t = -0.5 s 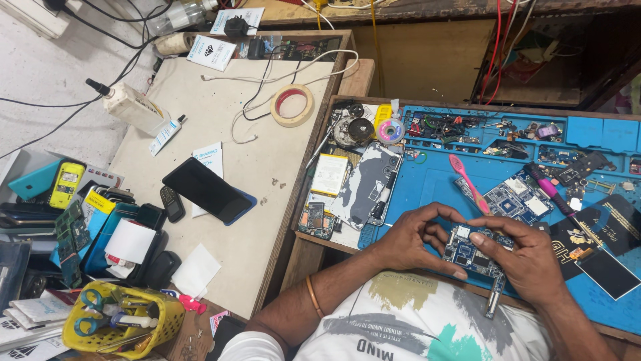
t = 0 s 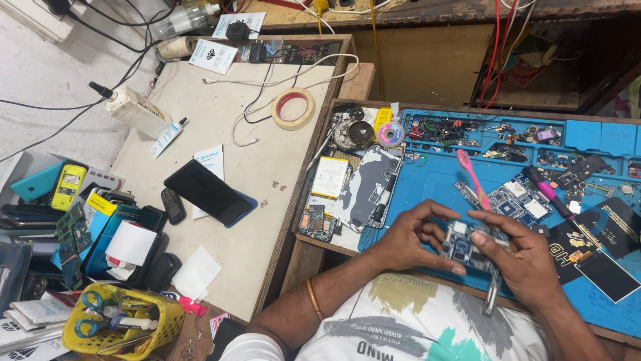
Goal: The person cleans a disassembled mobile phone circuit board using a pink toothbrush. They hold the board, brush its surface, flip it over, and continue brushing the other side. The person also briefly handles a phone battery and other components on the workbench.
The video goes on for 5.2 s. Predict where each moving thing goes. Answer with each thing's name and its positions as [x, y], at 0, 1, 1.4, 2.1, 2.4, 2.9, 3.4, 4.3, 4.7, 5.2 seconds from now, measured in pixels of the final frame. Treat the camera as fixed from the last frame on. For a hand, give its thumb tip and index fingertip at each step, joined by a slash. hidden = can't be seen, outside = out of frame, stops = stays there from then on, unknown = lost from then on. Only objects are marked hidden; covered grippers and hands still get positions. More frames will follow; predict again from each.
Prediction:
blue phone circuit board: [475, 248] [460, 214] [459, 213] [461, 215] stops
metal tweezers: [493, 294] [494, 257] [494, 257] [496, 257] [497, 258] [497, 259] [494, 257] [499, 256] stops
left hand: [455, 268]/[455, 218] [445, 240]/[433, 191] [446, 241]/[434, 195] [449, 247]/[441, 194] [450, 247]/[441, 194] [450, 249]/[440, 197] [448, 242]/[439, 192] [447, 243]/[436, 193] [448, 243]/[436, 196] [450, 251]/[441, 194]
right hand: [477, 240]/[474, 219] [492, 231]/[478, 240] [492, 230]/[477, 239] [494, 230]/[480, 241] [493, 230]/[481, 242] [494, 231]/[481, 242] [494, 230]/[482, 241] stops

